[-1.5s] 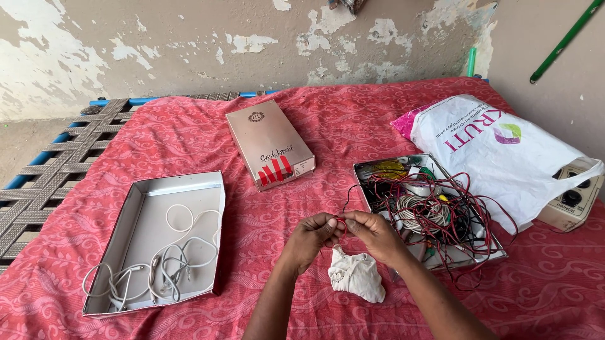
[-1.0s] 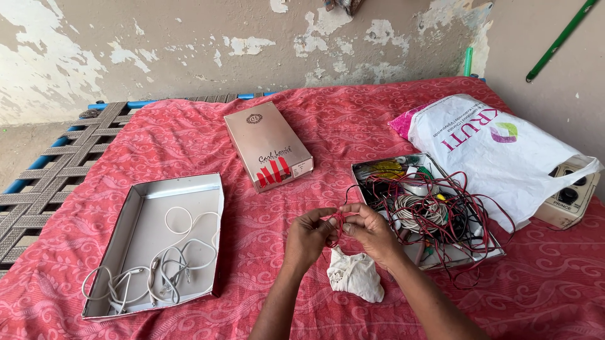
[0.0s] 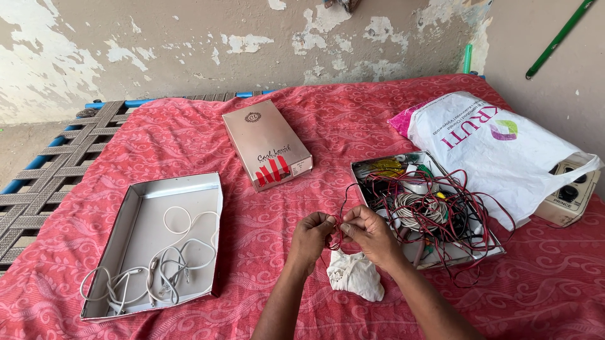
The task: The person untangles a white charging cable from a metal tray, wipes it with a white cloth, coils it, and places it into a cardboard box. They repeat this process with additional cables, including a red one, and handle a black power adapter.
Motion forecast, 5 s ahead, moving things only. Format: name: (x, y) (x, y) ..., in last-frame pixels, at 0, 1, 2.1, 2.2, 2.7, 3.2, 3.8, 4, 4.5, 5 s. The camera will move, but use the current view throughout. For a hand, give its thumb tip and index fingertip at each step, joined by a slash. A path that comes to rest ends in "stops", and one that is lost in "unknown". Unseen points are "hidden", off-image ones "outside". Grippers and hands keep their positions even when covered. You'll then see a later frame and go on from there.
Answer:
small coiled red cable: (335, 234) (337, 233) (344, 233) (345, 235) (346, 237) (349, 241) (334, 239) (249, 222) (199, 245) (147, 268)
left hand: (334, 217)/(336, 227) (333, 218)/(334, 225) (337, 224)/(336, 224) (338, 224)/(337, 226) (336, 227)/(340, 220) (340, 234)/(349, 221) (326, 228)/(320, 225) (255, 216)/(249, 213) (170, 240)/(158, 233) (317, 234)/(314, 227)
right hand: (343, 226)/(344, 221) (344, 227)/(343, 228) (349, 223)/(342, 224) (350, 225)/(343, 224) (349, 229)/(340, 225) (352, 230)/(341, 229) (340, 237)/(346, 227) (356, 242)/(362, 235) (405, 222)/(405, 212) (380, 215)/(371, 209)

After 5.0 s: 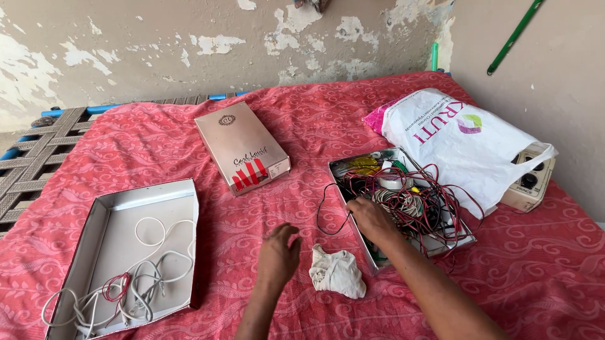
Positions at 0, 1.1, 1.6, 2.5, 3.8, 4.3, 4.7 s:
black power adapter with cord: hidden (302, 235) (298, 260) (249, 242) (270, 251) stops
left hand: (298, 237)/(295, 230) (296, 220)/(301, 225) (294, 233)/(267, 218) (245, 232)/(246, 227) (312, 224)/(289, 201) (278, 189)/(280, 191) (228, 189)/(219, 184)
right hand: (360, 213)/(351, 208) (312, 253)/(311, 216) (303, 248)/(303, 242) (323, 221)/(322, 219) (356, 216)/(357, 211) (383, 210)/(383, 207) (407, 201)/(405, 192)

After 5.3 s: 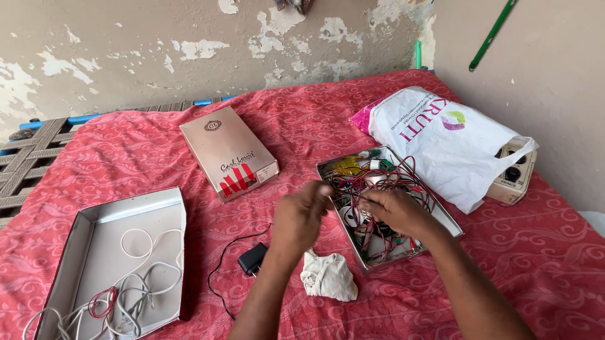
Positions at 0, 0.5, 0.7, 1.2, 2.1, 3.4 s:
black power adapter with cord: (252, 258) (252, 258) (252, 258) (252, 258) (256, 253) (275, 259)
crumpled white cloth: (328, 276) (328, 276) (328, 276) (328, 276) (354, 251) (286, 239)
left hand: (325, 187)/(326, 193) (250, 188)/(242, 178) (318, 195)/(299, 171) (204, 172)/(222, 172) (265, 267)/(245, 259) (288, 262)/(277, 239)
right hand: (364, 206)/(368, 207) (407, 169)/(400, 162) (369, 181)/(361, 173) (365, 196)/(357, 197) (353, 248)/(363, 226) (293, 263)/(289, 247)

